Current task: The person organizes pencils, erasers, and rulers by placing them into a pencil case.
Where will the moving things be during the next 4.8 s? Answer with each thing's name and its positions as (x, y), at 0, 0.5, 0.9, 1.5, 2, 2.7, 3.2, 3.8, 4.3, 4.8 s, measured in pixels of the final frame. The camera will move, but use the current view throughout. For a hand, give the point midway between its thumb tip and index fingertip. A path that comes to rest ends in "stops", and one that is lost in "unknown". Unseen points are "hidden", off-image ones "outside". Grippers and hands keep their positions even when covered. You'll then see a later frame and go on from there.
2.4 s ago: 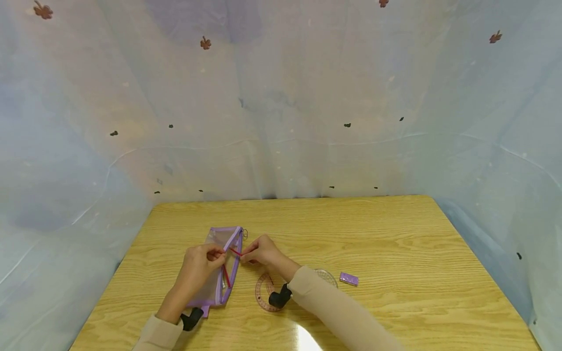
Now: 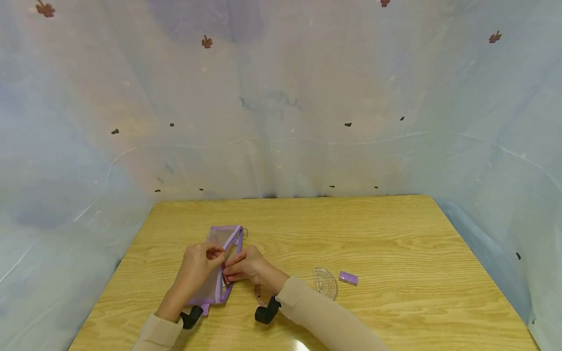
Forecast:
right hand: (220, 270) (218, 273) (221, 269) (229, 263) (239, 264) (251, 277) (259, 290) (263, 297) (262, 304) (262, 306)

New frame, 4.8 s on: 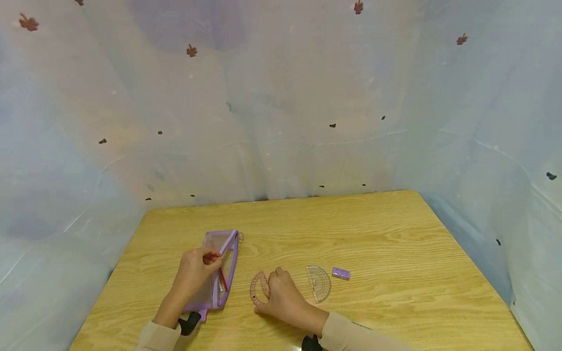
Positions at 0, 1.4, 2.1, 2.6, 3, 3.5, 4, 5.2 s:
pink protractor: (260, 289) (262, 282) (261, 281) (261, 280) (260, 279) (261, 277) (262, 278) (258, 274)
right hand: (257, 306) (259, 297) (261, 295) (262, 292) (264, 291) (265, 286) (269, 280) (267, 271)

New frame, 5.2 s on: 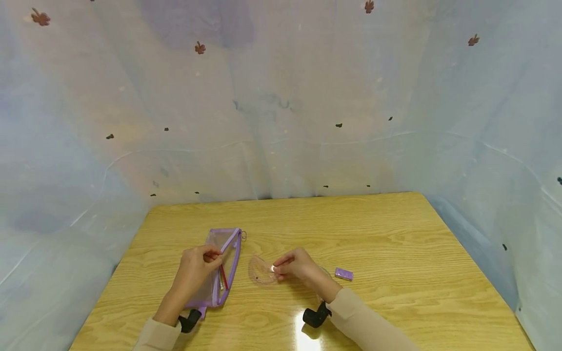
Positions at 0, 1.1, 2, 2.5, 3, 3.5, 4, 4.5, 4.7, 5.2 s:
pink protractor: (261, 272) (249, 263) (239, 257) (235, 254) (233, 252) (230, 252) stops
right hand: (270, 270) (256, 261) (247, 253) (242, 250) (239, 249) (236, 248) (235, 247) stops

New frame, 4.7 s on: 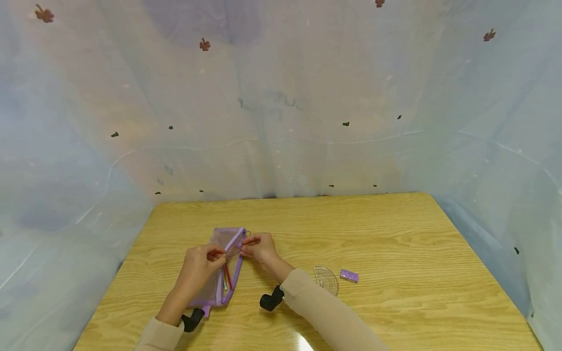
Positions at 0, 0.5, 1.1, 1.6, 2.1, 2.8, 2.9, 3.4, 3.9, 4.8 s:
right hand: (237, 247) (236, 250) (236, 251) (237, 251) (242, 249) (257, 251) (260, 252) (273, 255) (294, 263) (326, 283)

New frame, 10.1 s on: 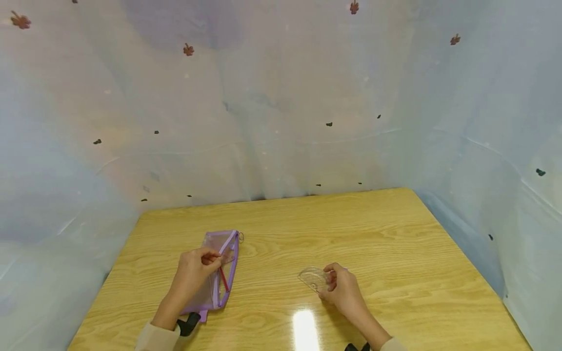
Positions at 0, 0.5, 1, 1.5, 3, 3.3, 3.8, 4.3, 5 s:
clear protractor: (314, 281) (315, 281) (314, 279) (310, 279) (287, 272) (281, 269) (271, 263) (263, 260) (254, 258)
right hand: (319, 286) (322, 281) (322, 278) (318, 275) (295, 266) (287, 263) (278, 258) (270, 254) (261, 252)

